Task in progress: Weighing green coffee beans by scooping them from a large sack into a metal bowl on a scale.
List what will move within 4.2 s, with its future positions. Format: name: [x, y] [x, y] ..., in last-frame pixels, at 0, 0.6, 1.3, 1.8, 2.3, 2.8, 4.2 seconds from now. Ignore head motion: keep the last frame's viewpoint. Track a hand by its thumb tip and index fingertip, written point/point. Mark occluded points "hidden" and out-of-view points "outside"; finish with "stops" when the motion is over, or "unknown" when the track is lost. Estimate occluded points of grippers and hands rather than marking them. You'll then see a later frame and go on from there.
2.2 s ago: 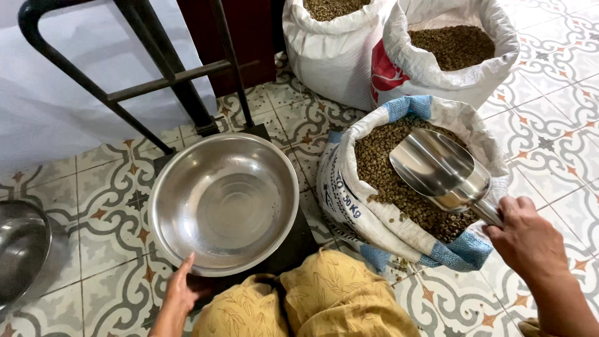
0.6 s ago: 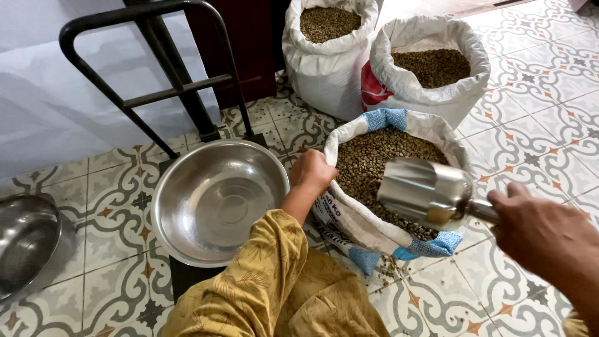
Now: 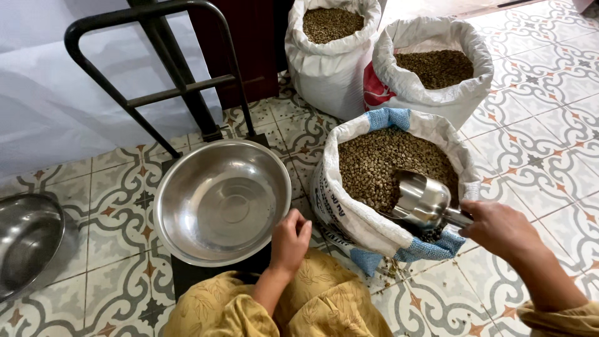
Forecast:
metal scoop: [421, 200] [425, 189] [330, 181] [261, 195] [282, 151] [429, 186] [364, 169]
left hand: [310, 223]/[307, 230] [301, 249]/[298, 248] [299, 254]/[294, 247] [299, 257]/[292, 254] [289, 250]/[287, 263] [274, 310]/[273, 305] [205, 254]/[200, 256]
right hand: [462, 232]/[459, 221] [464, 240]/[464, 219] [379, 215]/[377, 191] [291, 195]/[295, 195] [332, 171]/[328, 150] [482, 212]/[483, 215] [413, 210]/[408, 178]

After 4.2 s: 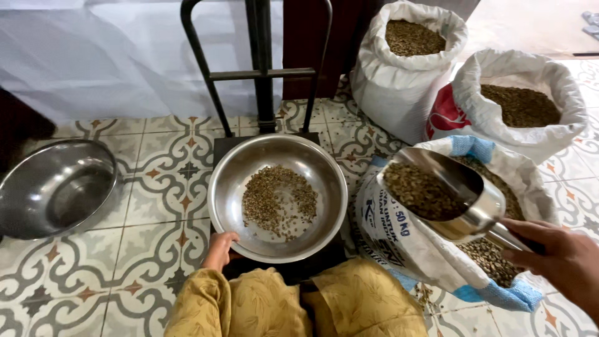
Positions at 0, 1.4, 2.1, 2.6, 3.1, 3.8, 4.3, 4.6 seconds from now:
metal scoop: [447, 197] [480, 227] [502, 214] [404, 181] [331, 192] [501, 219] [481, 216] [495, 212]
left hand: [240, 238]/[233, 239] [219, 218]/[218, 244] [222, 218]/[222, 239] [223, 217]/[222, 234] [228, 217]/[222, 232] [228, 224]/[220, 232] stops
right hand: [501, 254]/[498, 218] [518, 267]/[511, 250] [538, 281]/[541, 255] [455, 227]/[446, 193] [363, 199]/[361, 184] [559, 255]/[551, 243] [515, 267]/[517, 245] [531, 275]/[533, 249]

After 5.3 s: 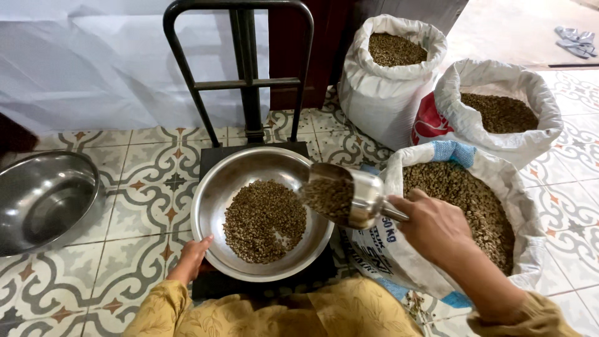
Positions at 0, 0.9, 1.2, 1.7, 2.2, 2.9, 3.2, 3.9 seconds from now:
metal scoop: [344, 197] [479, 207] [474, 233] [462, 215] [473, 203] [300, 187] [355, 168] [480, 239]
left hand: [211, 236]/[201, 245] [210, 229]/[205, 245] [213, 227]/[212, 242] [215, 226]/[210, 240] [217, 227]/[215, 237] [218, 225]/[214, 233] [216, 227]/[209, 244] [214, 230]/[209, 241]
right hand: [398, 219]/[388, 197] [533, 258]/[531, 226] [529, 277]/[516, 259] [495, 269]/[494, 246] [523, 267]/[521, 232] [334, 194]/[331, 182] [404, 201]/[398, 172] [544, 274]/[546, 284]

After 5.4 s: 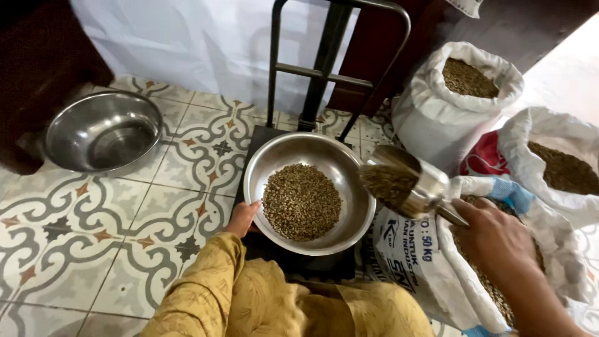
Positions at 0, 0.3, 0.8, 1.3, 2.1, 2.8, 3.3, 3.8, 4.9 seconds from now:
metal scoop: [407, 183] [371, 169] [544, 259] [515, 279] [523, 254] [425, 189] [400, 168] [555, 273] [493, 253]
left hand: [260, 201]/[260, 211] [263, 201]/[247, 206] [258, 200]/[257, 208] [256, 200]/[246, 212] [257, 199]/[249, 213] [259, 198]/[259, 205] [259, 196]/[256, 205] [257, 196]/[248, 207] [255, 198]/[243, 209]
right hand: [451, 224]/[449, 200] [414, 196]/[414, 180] outside [558, 331]/[547, 318] [537, 326]/[543, 305] [470, 236]/[468, 211] [454, 193]/[443, 180] outside [507, 304]/[510, 287]

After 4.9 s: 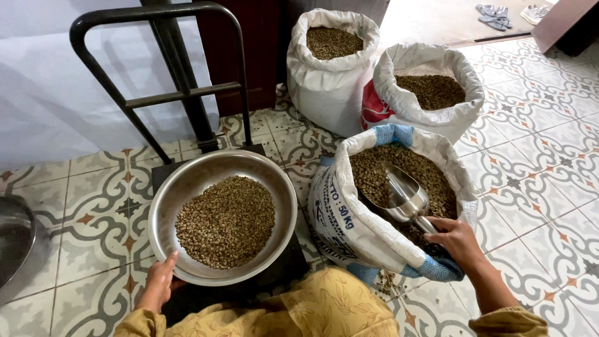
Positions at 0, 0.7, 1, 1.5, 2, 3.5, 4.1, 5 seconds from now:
metal scoop: [401, 197] [416, 173] [349, 179] [288, 200] [446, 200] [436, 182] [263, 178] [446, 208]
left hand: [176, 250]/[170, 266] [179, 249]/[180, 265] [181, 249]/[183, 258] [184, 249]/[180, 260] [178, 249]/[175, 268] [184, 246]/[186, 257] [187, 246]/[181, 259] [178, 249]/[178, 267]
right hand: [425, 236]/[423, 219] [459, 230]/[458, 205] [398, 213]/[390, 186] [329, 211]/[332, 201] [506, 234]/[503, 223] [474, 239]/[473, 214] [302, 192]/[304, 181] [501, 240]/[498, 239]

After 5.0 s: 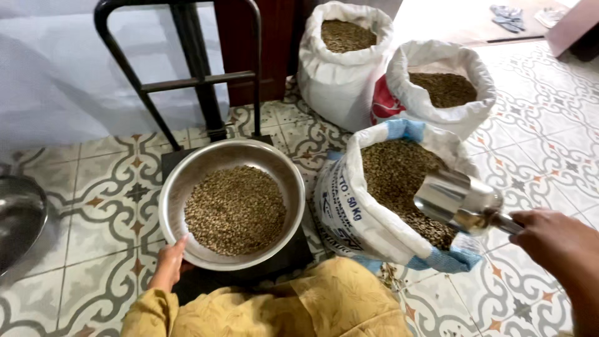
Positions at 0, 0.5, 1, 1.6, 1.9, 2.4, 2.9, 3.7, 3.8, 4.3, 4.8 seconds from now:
metal scoop: [459, 202] [415, 196] [435, 185] [351, 167] [284, 164] [419, 170] [423, 201] [439, 171] [429, 164] [274, 207] [381, 170]
right hand: [514, 236]/[510, 235] [445, 231]/[437, 217] [468, 238]/[467, 218] [401, 201]/[391, 174] [318, 171]/[317, 156] [476, 209]/[469, 182] [460, 233]/[452, 219] [478, 227]/[477, 203] [472, 218]/[472, 189] [323, 206]/[315, 199] [439, 208]/[431, 180]

